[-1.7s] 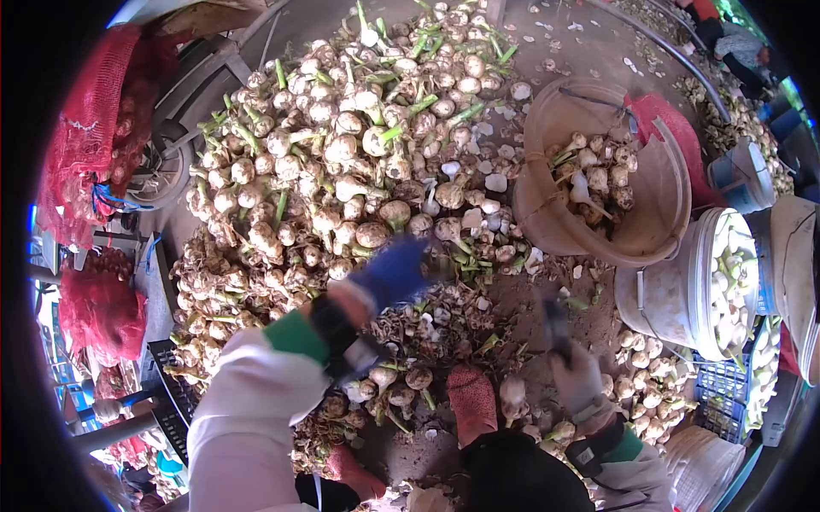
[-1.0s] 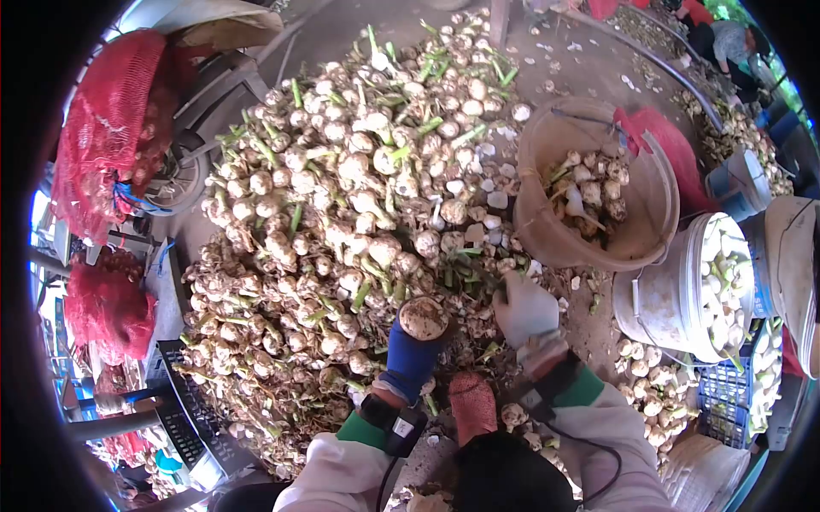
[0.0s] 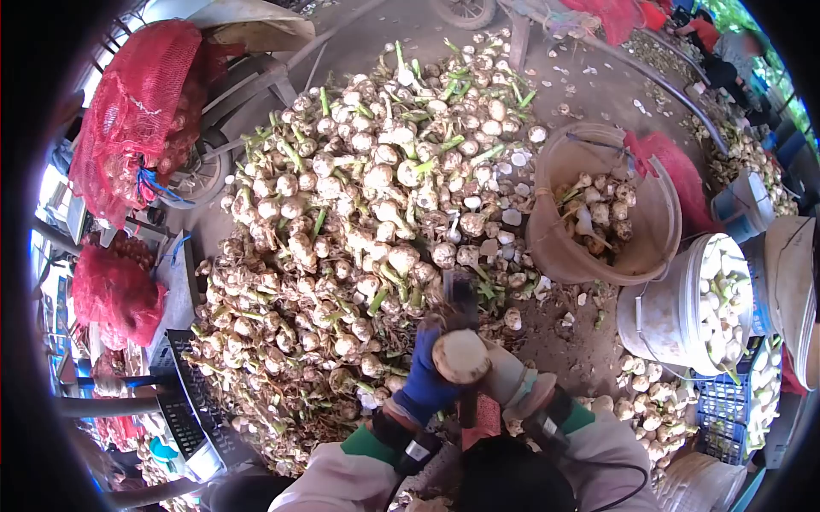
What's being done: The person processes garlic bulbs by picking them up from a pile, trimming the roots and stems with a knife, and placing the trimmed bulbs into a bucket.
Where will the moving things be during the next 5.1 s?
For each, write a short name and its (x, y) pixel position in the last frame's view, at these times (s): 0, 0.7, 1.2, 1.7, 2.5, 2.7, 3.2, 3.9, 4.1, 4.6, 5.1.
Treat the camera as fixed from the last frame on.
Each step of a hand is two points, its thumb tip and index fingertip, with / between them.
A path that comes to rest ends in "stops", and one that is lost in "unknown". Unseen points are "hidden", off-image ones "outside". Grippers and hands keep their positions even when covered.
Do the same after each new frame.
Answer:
broad-bladed knife: (461, 305) (490, 315) (503, 307) (487, 278) (508, 266) (493, 317) (485, 318) (398, 355) (502, 285) (481, 320) (430, 322)
garlic bulb: (460, 356) (419, 307) hidden hidden hidden hidden hidden hidden hidden hidden hidden
left hand: (478, 370)/(457, 327) (440, 319)/(426, 296) (387, 306)/(373, 286) (456, 332)/(444, 314) (447, 342)/(430, 309) (455, 343)/(445, 314) (397, 298)/(375, 280) (425, 342)/(427, 332) (454, 338)/(438, 310) (422, 342)/(426, 311) (461, 396)/(462, 384)
right hand: (465, 340)/(452, 329) (506, 344)/(510, 338) (504, 330)/(504, 325) (490, 305)/(494, 300) (492, 316)/(486, 308) (511, 345)/(509, 339) (495, 342)/(494, 336) (446, 355)/(447, 339) (502, 313)/(503, 312) (495, 352)/(494, 344) (499, 327)/(505, 305)

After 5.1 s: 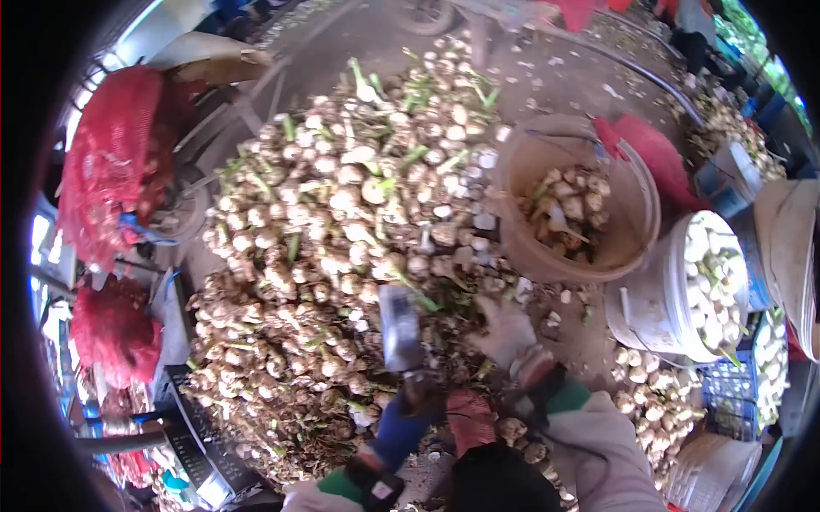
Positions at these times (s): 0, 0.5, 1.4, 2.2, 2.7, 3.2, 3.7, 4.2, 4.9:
broad-bladed knife: (402, 339) (233, 474) outside hidden (304, 222) (434, 289) (400, 299) (428, 284) (462, 307)
garlic bulb: hidden hidden hidden hidden hidden hidden (373, 346) (378, 353) (452, 397)
left hand: (440, 410)/(441, 398) outside/(296, 510) outside unknown
right hand: (476, 337)/(480, 313) (503, 451)/(500, 427) (533, 468)/(542, 440) outside/(547, 497) (325, 268)/(318, 256) (437, 318)/(440, 301) (425, 315)/(423, 303) (434, 320)/(437, 312) (472, 333)/(474, 327)

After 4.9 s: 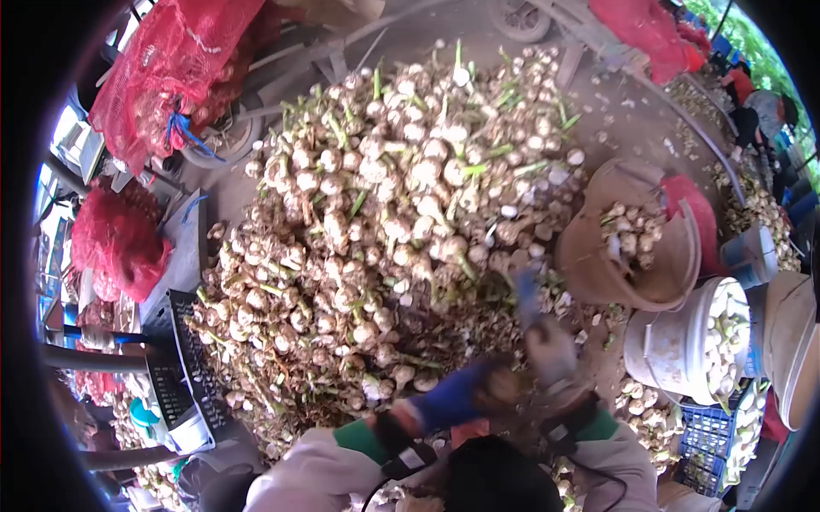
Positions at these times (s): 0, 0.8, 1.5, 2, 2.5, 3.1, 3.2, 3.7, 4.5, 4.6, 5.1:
broad-bladed knife: (529, 303) (471, 285) (480, 282) (553, 309) (453, 280) (481, 285) (465, 284) (405, 353) (509, 316) (526, 312) (479, 314)
garlic bulb: hidden hidden hidden hidden (416, 317) (454, 329) (448, 334) (432, 331) (425, 336) (489, 384) hidden
left hand: (479, 383)/(483, 364) (458, 342)/(445, 318) (451, 345)/(435, 320) (442, 334)/(437, 315) (432, 319)/(423, 317) (447, 366)/(447, 323) (445, 359)/(446, 326) (432, 339)/(438, 327) (441, 342)/(451, 332) (494, 402)/(499, 382) (449, 356)/(448, 328)
right hand: (533, 329)/(533, 325) (481, 315)/(488, 308) (471, 314)/(463, 313) (545, 338)/(544, 329) (472, 316)/(477, 312) (480, 310)/(460, 315) (457, 322)/(456, 313) (457, 353)/(456, 338) (501, 349)/(502, 340) (529, 335)/(531, 331) (481, 335)/(476, 335)

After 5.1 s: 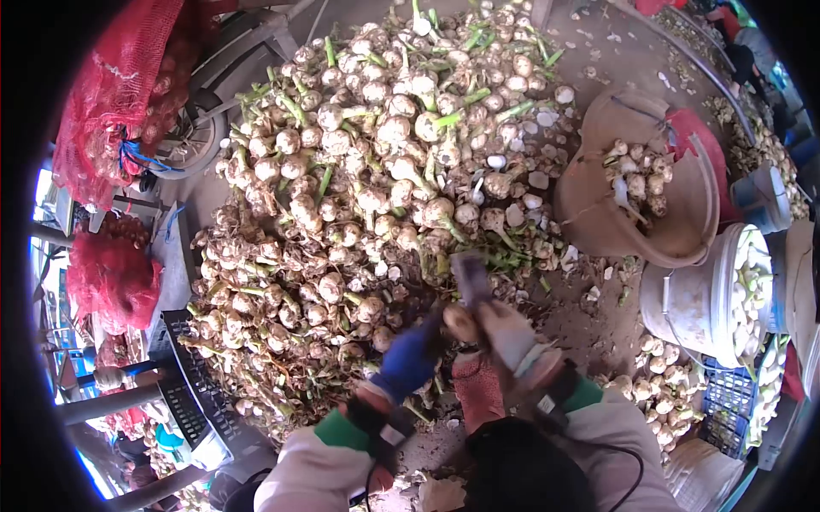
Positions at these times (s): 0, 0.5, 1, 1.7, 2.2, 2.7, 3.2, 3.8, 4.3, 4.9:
broad-bladed knife: (473, 285) (392, 356) (477, 266) (498, 277) (415, 301) (383, 374) (437, 277) (443, 265) (531, 259) (432, 267)
garlic bulb: (460, 323) (423, 316) (426, 330) hidden hidden hidden hidden hidden hidden hidden
garlic bulb: hidden hidden hidden (373, 310) (401, 319) (414, 324) (413, 335) (396, 332) hidden hidden
left hand: (444, 337)/(440, 305) (410, 326)/(427, 312) (440, 337)/(417, 305) (387, 318)/(368, 292) (425, 326)/(407, 304) (414, 333)/(416, 314) (433, 337)/(416, 311) (408, 332)/(412, 317) (344, 292)/(331, 264) (452, 342)/(416, 287)
right hand: (478, 310)/(473, 309) (451, 347)/(451, 338) (472, 306)/(467, 301) (501, 310)/(500, 301) (458, 314)/(460, 302) (435, 361)/(428, 349) (480, 295)/(484, 291) (457, 300)/(456, 281) (536, 294)/(533, 283) (456, 294)/(458, 288)

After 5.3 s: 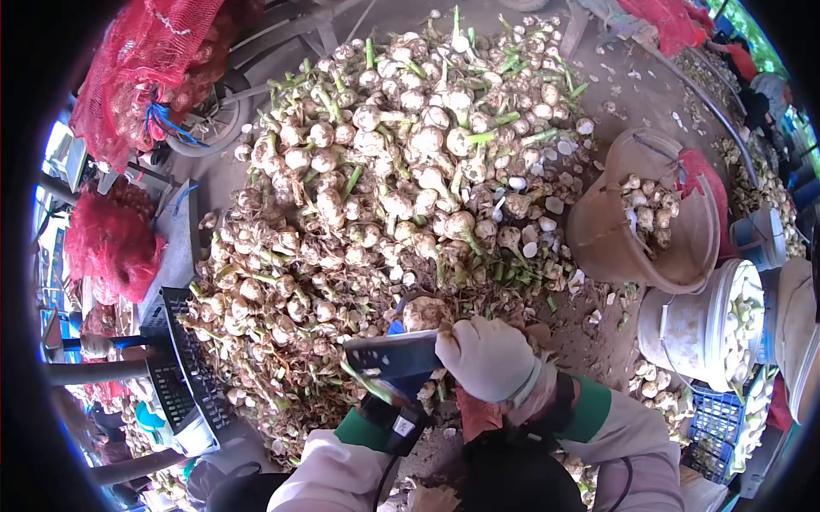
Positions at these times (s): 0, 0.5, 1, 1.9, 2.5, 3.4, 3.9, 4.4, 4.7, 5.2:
broad-bladed knife: (397, 355) (498, 262) (516, 281) (515, 291) (481, 285) (530, 281) (468, 300) (406, 342) (474, 298) (510, 307)
garlic bulb: (427, 316) (456, 323) (432, 335) hidden hidden hidden hidden hidden hidden hidden
garlic bulb: hidden hidden hidden hidden (480, 320) (477, 342) hidden hidden hidden hidden
garlic bulb: hidden hidden hidden hidden hidden hidden (451, 341) (436, 308) (446, 308) (439, 323)
left hand: (437, 337)/(439, 322) (457, 346)/(452, 314) (454, 351)/(453, 327) (418, 334)/(423, 321) (449, 337)/(447, 320) (486, 360)/(482, 339) (459, 356)/(449, 325) (436, 318)/(428, 294) (467, 325)/(442, 298) (473, 340)/(470, 323)
right hand: (459, 339)/(456, 327) (493, 295)/(485, 288) (505, 301)/(492, 301) (521, 318)/(521, 310) (488, 323)/(483, 321) (533, 293)/(537, 292) (470, 329)/(473, 326) (458, 343)/(458, 335) (484, 329)/(481, 321) (521, 327)/(520, 321)

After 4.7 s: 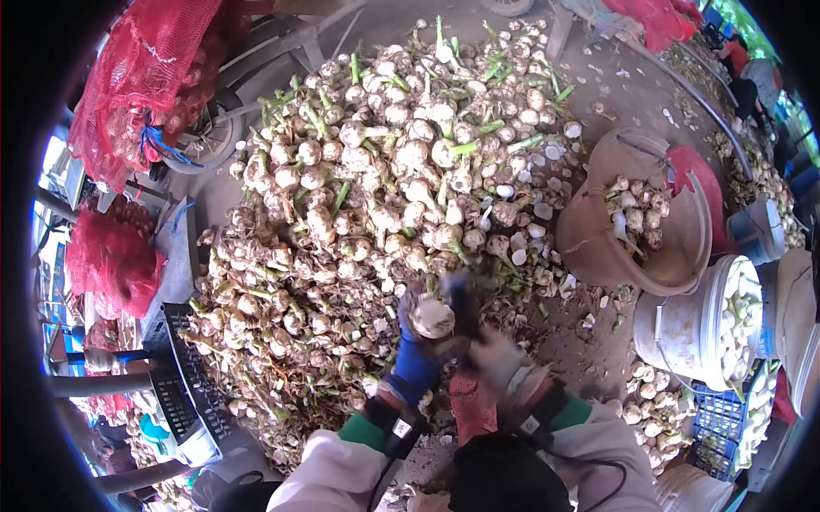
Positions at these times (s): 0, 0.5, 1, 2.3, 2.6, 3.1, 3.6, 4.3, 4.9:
broad-bladed knife: (463, 307) (497, 316) (446, 316) (488, 318) (560, 279) (465, 291) (429, 337) (481, 317) (447, 318)
garlic bulb: (432, 319) (425, 334) hidden hidden hidden hidden hidden hidden hidden
garlic bulb: hidden hidden (425, 358) (417, 326) hidden hidden hidden hidden hidden
left hand: (452, 335)/(428, 309) (458, 350)/(455, 333) (436, 376)/(421, 343) (426, 333)/(437, 305) (450, 396)/(438, 367) (451, 344)/(434, 305) (443, 342)/(436, 320) (446, 330)/(446, 312) (344, 387)/(328, 363)
right hand: (473, 337)/(470, 330) (508, 335)/(508, 329) (451, 341)/(450, 331) (495, 341)/(495, 336) (555, 307)/(552, 298) (479, 310)/(481, 294) (472, 329)/(472, 319) (494, 344)/(495, 340) (457, 342)/(463, 339)

